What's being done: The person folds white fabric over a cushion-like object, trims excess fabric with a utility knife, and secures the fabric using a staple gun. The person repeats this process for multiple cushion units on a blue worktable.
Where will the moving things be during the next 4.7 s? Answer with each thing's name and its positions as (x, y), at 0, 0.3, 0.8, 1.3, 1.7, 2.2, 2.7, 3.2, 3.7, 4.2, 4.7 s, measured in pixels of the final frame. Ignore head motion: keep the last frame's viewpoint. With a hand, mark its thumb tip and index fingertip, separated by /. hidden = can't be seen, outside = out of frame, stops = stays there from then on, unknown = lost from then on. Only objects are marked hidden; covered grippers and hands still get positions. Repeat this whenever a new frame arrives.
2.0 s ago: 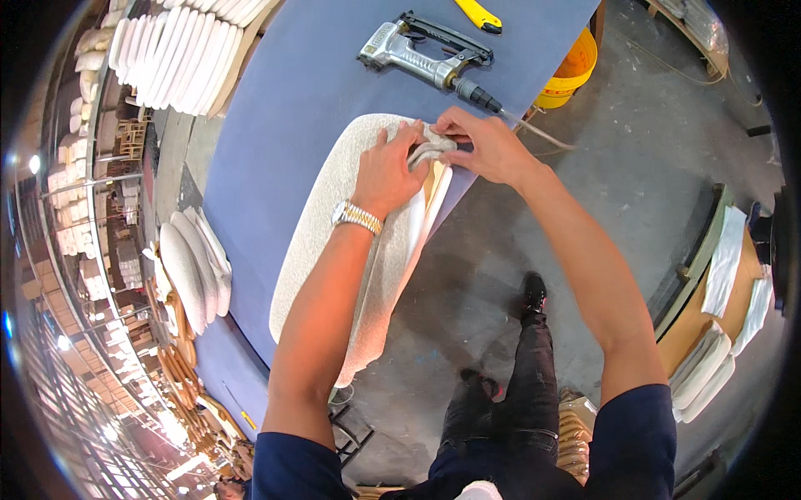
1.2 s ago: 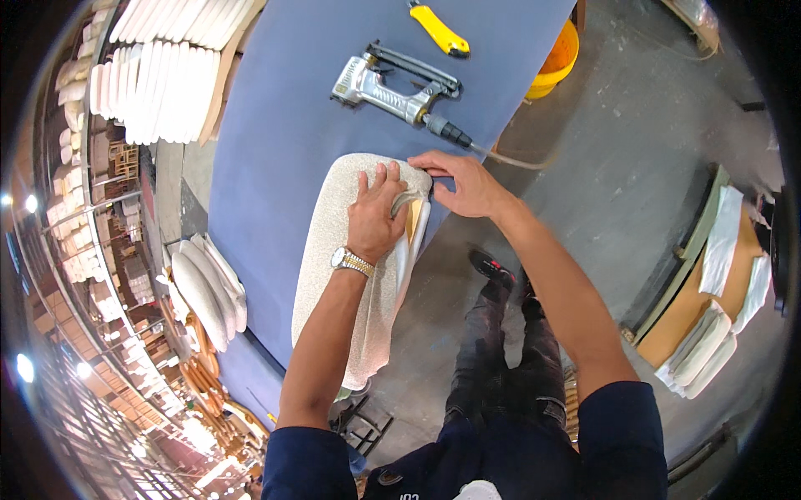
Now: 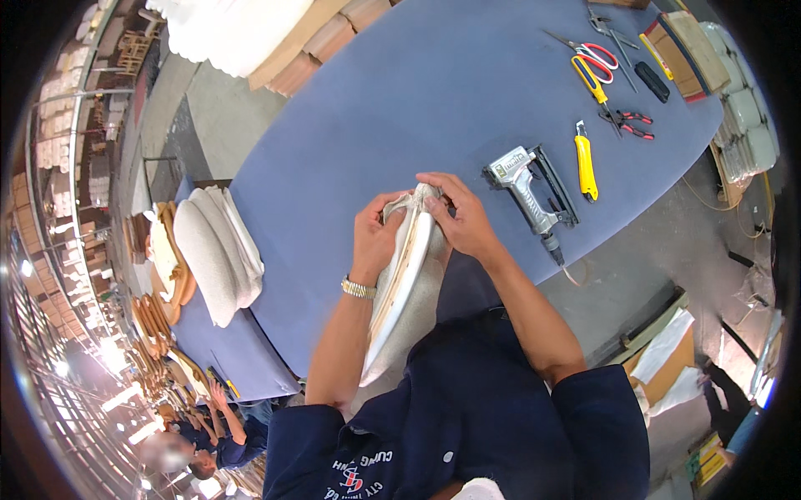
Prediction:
beige fabric-covered cushion: (403, 281) (419, 279) (420, 284) (417, 296) (412, 298) (408, 294) (409, 292) (410, 292) (419, 291) stops
yellow utility knife: (584, 164) (584, 164) (593, 153) (465, 280) (437, 274) (432, 262) (434, 262) (436, 261) (444, 262) (439, 267) (455, 275)
left hand: (403, 211)/(409, 197) (411, 235)/(412, 223) (417, 228)/(416, 219) (423, 234)/(420, 229) (418, 232)/(416, 227) (415, 227)/(412, 222) (416, 225)/(414, 223) (418, 226)/(417, 220) (425, 225)/(425, 220) (418, 217)/(417, 215) (423, 216)/(422, 205)
right hand: (426, 202)/(420, 178) (465, 204)/(462, 176) (586, 164)/(599, 158) (455, 260)/(459, 248) (425, 274)/(440, 265) (423, 267)/(441, 252) (424, 267)/(444, 254) (426, 265)/(448, 249) (434, 265)/(455, 251) (429, 268)/(447, 255) (440, 264)/(452, 255)

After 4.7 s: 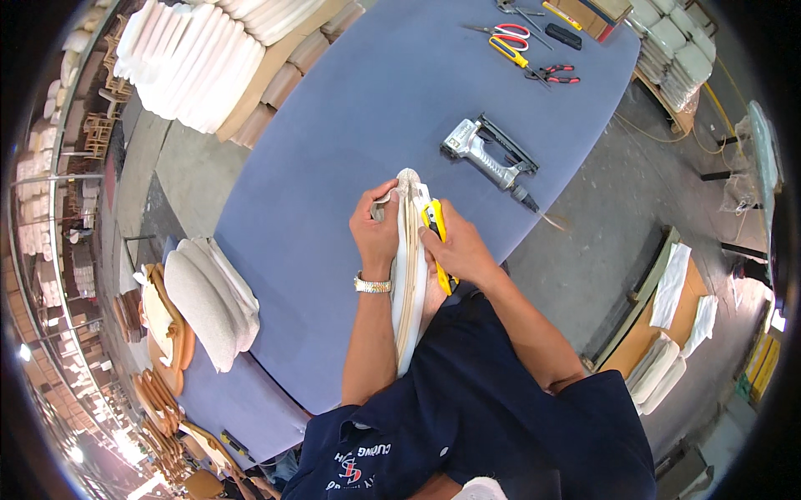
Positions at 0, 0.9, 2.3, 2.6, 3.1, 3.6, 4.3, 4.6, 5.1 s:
beige fabric-covered cushion: (409, 266) (423, 270) (411, 269) (406, 257) (385, 249) (382, 248) (417, 283) (390, 283) (357, 300)
yellow utility knife: (437, 235) (522, 132) stops
left hand: (394, 193)/(390, 185) (414, 197)/(406, 188) (399, 214)/(396, 202) (412, 225)/(412, 205) (421, 230)/(416, 205) (418, 222)/(391, 189) (364, 356)/(365, 350) (346, 366)/(353, 338) (319, 353)/(338, 327)
right hand: (420, 231)/(430, 223) (423, 191)/(415, 175) (416, 200)/(407, 177) (417, 197)/(406, 176) (415, 200)/(407, 174) (413, 196)/(405, 173) (442, 156)/(429, 153) (385, 152)/(382, 135) (353, 340)/(331, 337)

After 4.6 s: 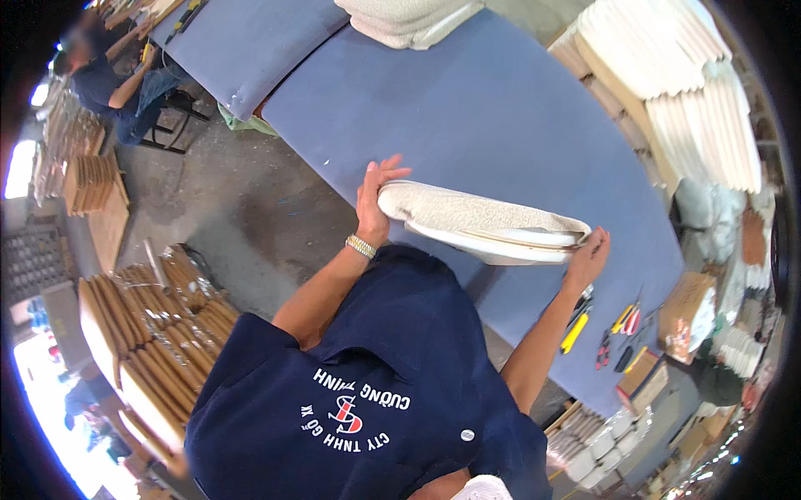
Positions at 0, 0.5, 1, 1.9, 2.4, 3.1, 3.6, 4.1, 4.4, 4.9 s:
beige fabric-covered cushion: (484, 225) (501, 209) (495, 209) (497, 204) (498, 210) (515, 246) (479, 255) (470, 258) (468, 261) (478, 228)
left hand: (373, 167)/(405, 172) (401, 137)/(430, 162) (388, 143)/(420, 165) (381, 159)/(409, 176) (385, 181)/(398, 185) (421, 189)/(431, 183) (398, 243)/(398, 226) (420, 261)/(415, 236) (428, 250)/(425, 234) (441, 224)/(432, 206)
right hand: (595, 234)/(601, 228) (454, 199)/(456, 172) (436, 163)/(442, 166) (428, 162)/(437, 163) (572, 233)/(580, 225) (469, 259)/(475, 228) (424, 246)/(423, 242) (436, 239)/(440, 238) (436, 240)/(435, 226) (451, 208)/(439, 191)

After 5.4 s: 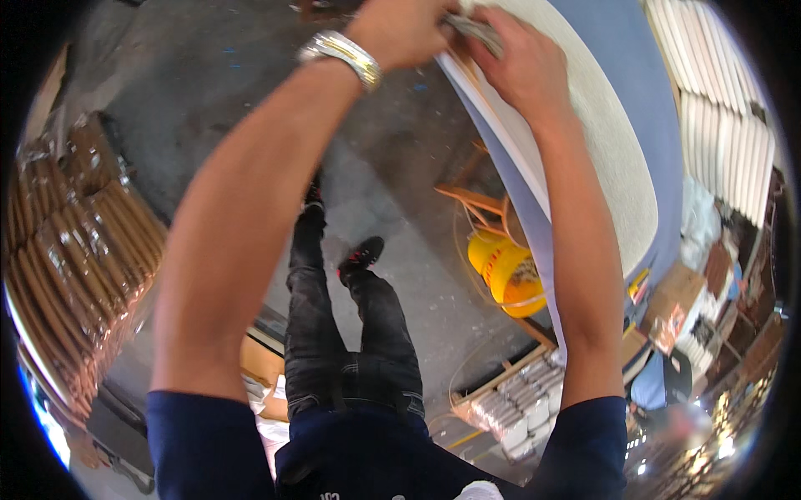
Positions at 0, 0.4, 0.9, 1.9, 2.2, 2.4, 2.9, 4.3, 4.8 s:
beige fabric-covered cushion: (582, 144) (578, 159) (582, 155) (625, 139) (665, 140) (648, 108) (656, 124) (662, 119) (667, 123)
yellow utility knife: (629, 281) (629, 281) (629, 281) (629, 281) (640, 284) (646, 286) (659, 290) (701, 129) (670, 146)
left hand: (445, 33)/(451, 22) (443, 24)/(445, 17) (439, 26)/(435, 20) (520, 59)/(568, 27) (598, 78)/(589, 38) (571, 80)/(550, 38) (569, 109)/(549, 61) (566, 76)/(559, 57) (566, 89)/(556, 50)
right hand: (466, 39)/(480, 20) (463, 35)/(480, 27) (458, 38)/(474, 25) (653, 264)/(653, 252) (625, 181)/(626, 178) (624, 159)/(625, 156) (670, 276)/(665, 269) (675, 134)/(665, 109) (669, 153)/(656, 135)

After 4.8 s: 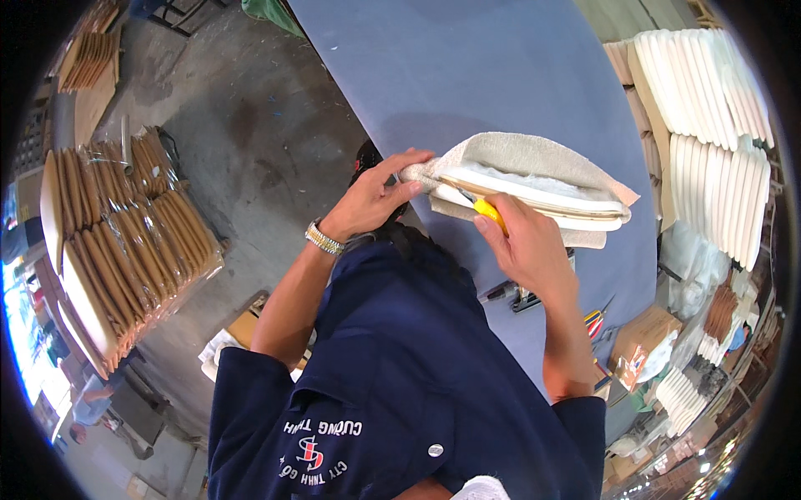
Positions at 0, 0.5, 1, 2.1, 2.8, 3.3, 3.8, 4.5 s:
yellow utility knife: (487, 212) (459, 197) (457, 198) (451, 203) (457, 200) (477, 209) (501, 200) (538, 209)
left hand: (421, 186)/(430, 155) (422, 185)/(430, 154) (421, 186)/(430, 155) (420, 196)/(432, 158) (420, 192)/(430, 158) (433, 195)/(433, 160) (425, 174)/(414, 169) (416, 185)/(418, 164)
right hand: (477, 219)/(489, 204) (462, 207)/(476, 192) (460, 211)/(474, 195) (464, 212)/(471, 198) (475, 211)/(480, 199) (474, 218)/(488, 204) (490, 200)/(496, 195) (538, 206)/(531, 202)

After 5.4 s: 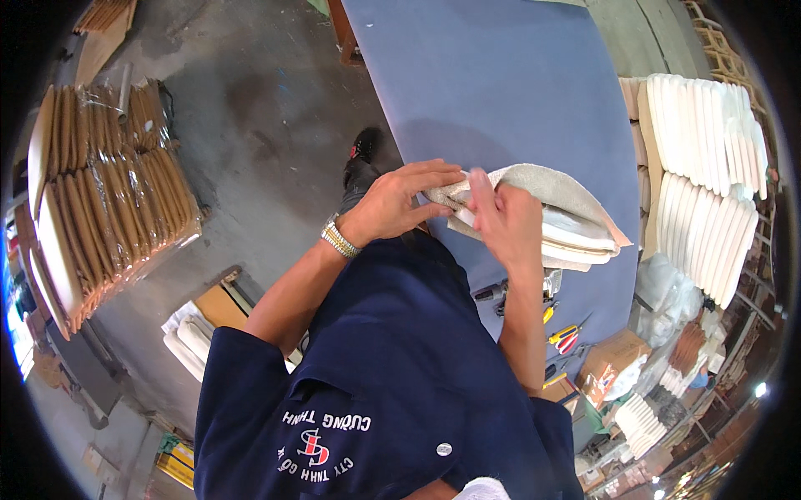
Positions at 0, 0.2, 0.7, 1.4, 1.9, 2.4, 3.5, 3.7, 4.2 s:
beige fabric-covered cushion: (536, 217) (530, 217) (519, 209) (531, 214) (528, 219) (529, 215) (533, 225) (539, 227) (523, 183)
left hand: (447, 211)/(459, 174) (444, 207)/(455, 170) (432, 205)/(455, 183) (420, 192)/(445, 174) (429, 184)/(450, 171) (426, 188)/(451, 171) (465, 178)/(474, 160) (452, 155)/(459, 141) (449, 112)/(436, 109)
right hand: (475, 178)/(484, 206) (461, 178)/(465, 214) (467, 208)/(443, 224) (450, 196)/(442, 190) (441, 201)/(434, 195) (441, 200)/(435, 194) (491, 222)/(510, 210) (517, 231)/(530, 221) (555, 267)/(555, 264)

